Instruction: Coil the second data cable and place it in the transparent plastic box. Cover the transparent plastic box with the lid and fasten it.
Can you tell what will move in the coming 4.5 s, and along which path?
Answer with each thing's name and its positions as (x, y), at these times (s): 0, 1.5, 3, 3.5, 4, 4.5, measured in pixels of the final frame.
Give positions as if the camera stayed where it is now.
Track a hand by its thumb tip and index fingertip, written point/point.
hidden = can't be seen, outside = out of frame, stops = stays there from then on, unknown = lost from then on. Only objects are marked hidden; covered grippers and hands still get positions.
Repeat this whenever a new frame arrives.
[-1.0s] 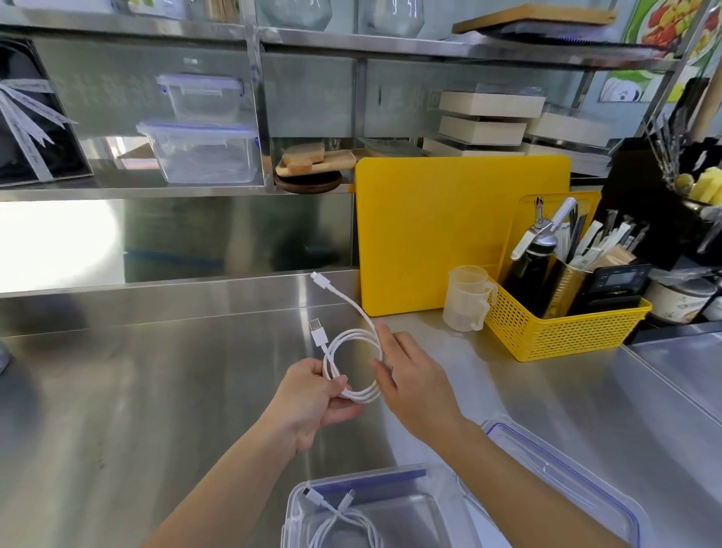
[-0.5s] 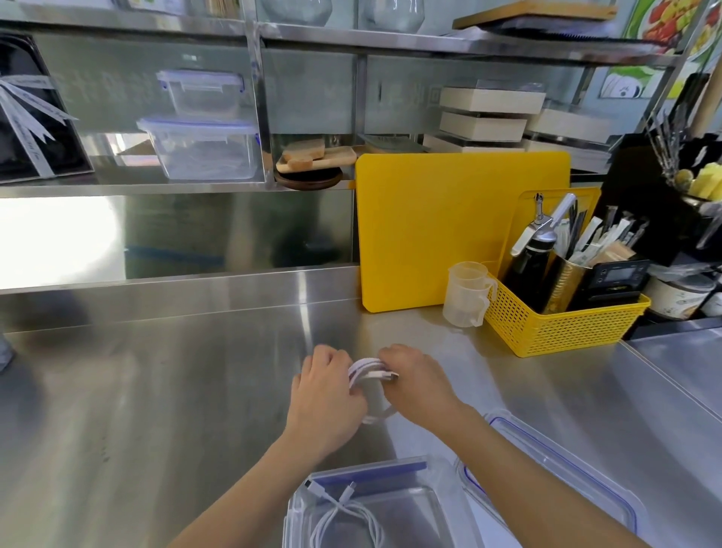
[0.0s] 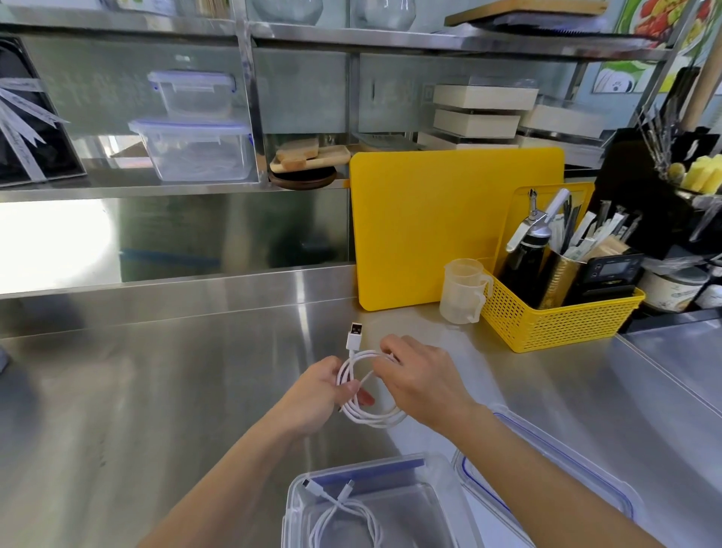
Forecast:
white USB data cable: (368, 388) (395, 499) (411, 518) stops
clear plastic lid with blue seal: (555, 477) (555, 477) (555, 477) (555, 477) (552, 470) (503, 416)
left hand: (358, 378)/(359, 381) (370, 470)/(363, 456) (487, 463)/(459, 424) (532, 487)/(500, 428) (511, 407)/(463, 411) (428, 377)/(439, 369)
right hand: (380, 370)/(384, 367) (413, 455)/(412, 445) (494, 473)/(494, 431) (611, 505)/(610, 464) (613, 454)/(645, 450) (567, 440)/(557, 417)

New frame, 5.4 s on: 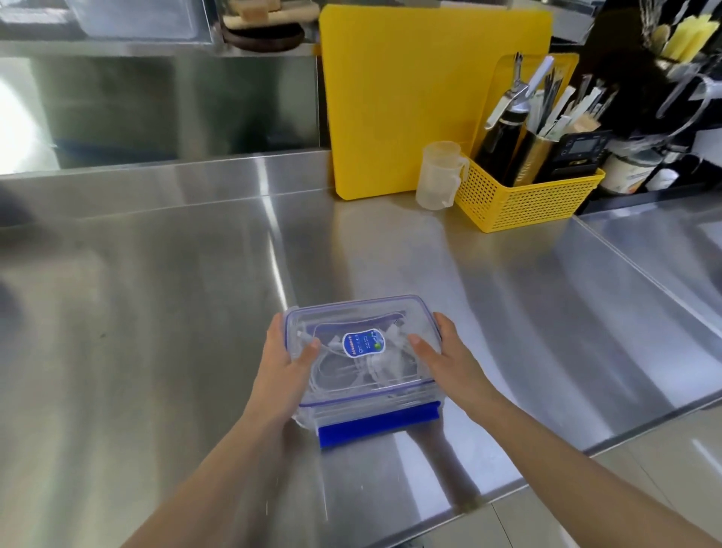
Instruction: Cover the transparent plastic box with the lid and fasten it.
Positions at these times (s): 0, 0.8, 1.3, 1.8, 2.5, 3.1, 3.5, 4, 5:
clear plastic lid with blue seal: (362, 348) (356, 328) (357, 332) (360, 334) (366, 335) (359, 338) stops
clear plastic box with blue latches: (368, 388) (368, 388) (368, 388) (362, 351) (366, 353) (363, 354) stops
left hand: (320, 331)/(317, 309) (313, 318)/(305, 309) (299, 319)/(293, 330) (307, 288)/(312, 311) (345, 318)/(341, 310) (362, 419)/(381, 364) (380, 401)/(387, 365) (385, 397)/(392, 362) (383, 390)/(392, 367)
right hand: (407, 329)/(418, 311) (399, 313)/(409, 301) (398, 321)/(412, 304) (394, 279)/(389, 305) (386, 285)/(374, 281) (384, 284)/(376, 283) (361, 292)/(364, 289) (339, 291)/(339, 288) (340, 293)/(343, 287)

